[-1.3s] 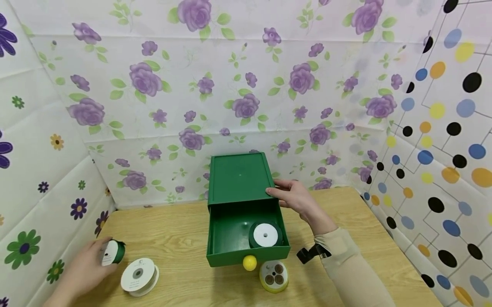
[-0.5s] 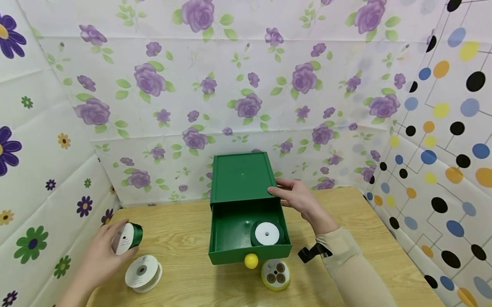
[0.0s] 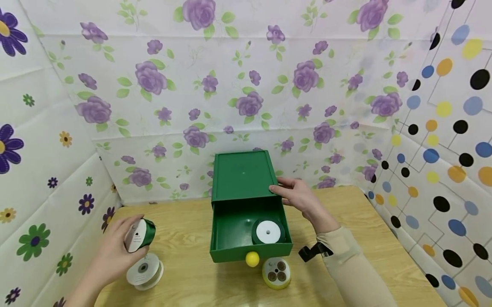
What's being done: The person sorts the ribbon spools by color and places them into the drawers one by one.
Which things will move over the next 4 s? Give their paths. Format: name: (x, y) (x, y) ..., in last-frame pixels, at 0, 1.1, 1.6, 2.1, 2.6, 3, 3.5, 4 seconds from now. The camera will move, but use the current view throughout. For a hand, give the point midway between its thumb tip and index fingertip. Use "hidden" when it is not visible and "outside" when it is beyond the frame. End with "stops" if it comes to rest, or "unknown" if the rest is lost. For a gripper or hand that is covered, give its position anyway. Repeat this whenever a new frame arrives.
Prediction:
dark green ribbon spool: (141, 235) (181, 223) (199, 220) (220, 221) (231, 219) (236, 222) (236, 226) (237, 231)
left hand: (148, 229) (187, 217) (206, 216) (225, 219) (234, 217) (238, 220) (237, 224) (235, 227)

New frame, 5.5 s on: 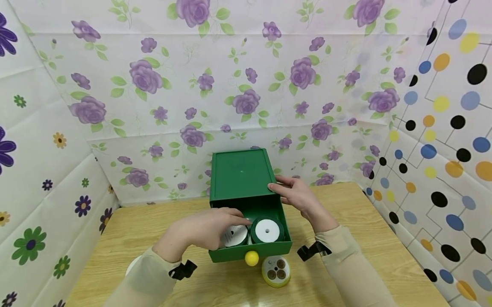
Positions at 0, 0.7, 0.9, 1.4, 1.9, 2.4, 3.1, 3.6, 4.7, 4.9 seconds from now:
dark green ribbon spool: (234, 235) (232, 232) (232, 233) (232, 233) (232, 233) (232, 233) (232, 233) (232, 233) (232, 220) (232, 215)
green drawer with yellow knob: (249, 229) (249, 229) (249, 229) (249, 229) (249, 229) (249, 229) (249, 229) (250, 228) (249, 222) (248, 219)
left hand: (236, 232) (234, 218) (225, 221) (220, 265) (241, 274) (249, 263) (252, 260) (252, 257) (252, 242) (250, 237)

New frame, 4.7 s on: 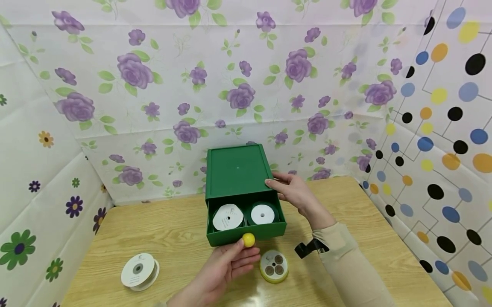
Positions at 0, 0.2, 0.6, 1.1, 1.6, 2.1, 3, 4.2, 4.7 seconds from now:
dark green ribbon spool: (228, 218) (227, 213) (227, 206) hidden hidden hidden hidden hidden hidden
green drawer with yellow knob: (245, 220) (244, 217) (244, 212) (242, 207) stops
left hand: (248, 240) (247, 235) (244, 225) (242, 213) (241, 206) (241, 206) (240, 206) (242, 218) (243, 218)

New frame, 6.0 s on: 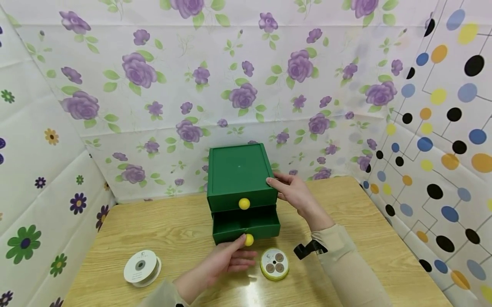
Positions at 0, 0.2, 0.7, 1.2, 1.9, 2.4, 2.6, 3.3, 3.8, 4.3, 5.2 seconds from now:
green drawer with yellow knob: (246, 225) (246, 228) (247, 233) (247, 235) (248, 239) stops
left hand: (247, 238) (247, 243) (248, 252) (249, 255) (249, 265) (249, 277) (240, 282) (186, 250) (161, 234) (159, 253) (156, 263)

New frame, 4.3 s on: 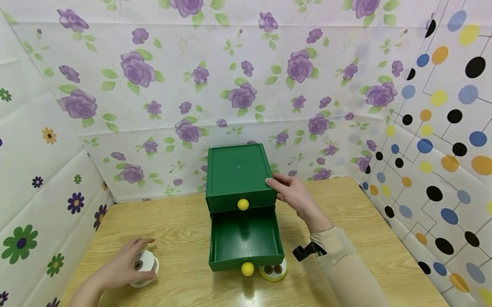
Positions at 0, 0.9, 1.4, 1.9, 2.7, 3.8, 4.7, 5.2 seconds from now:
cream ribbon spool with white sides: (141, 269) (142, 268) (145, 265) (157, 256) (183, 248) (212, 239) (240, 237) (244, 239)
left hand: (157, 253) (154, 263) (154, 259) (164, 249) (189, 243) (218, 233) (244, 232) (249, 235)

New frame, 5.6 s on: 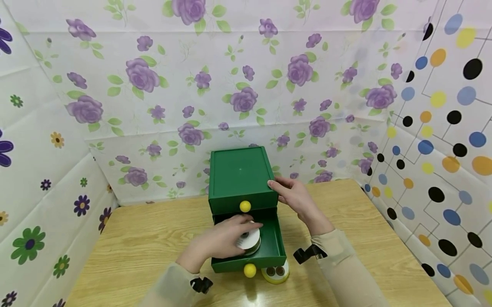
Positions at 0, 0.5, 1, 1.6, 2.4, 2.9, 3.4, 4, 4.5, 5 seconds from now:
green drawer with yellow knob: (248, 241) (248, 241) (248, 241) (248, 241) (248, 241) (248, 241) (248, 241) (246, 229) (245, 224) (245, 219)
cream ribbon spool with white sides: (246, 239) (246, 238) (245, 236) (245, 236) (245, 236) (245, 236) (245, 233) (244, 219) (243, 214) hidden
left hand: (251, 235) (253, 235) (255, 237) (242, 268) (250, 284) (252, 275) (252, 268) (249, 244) (247, 231) (246, 223)

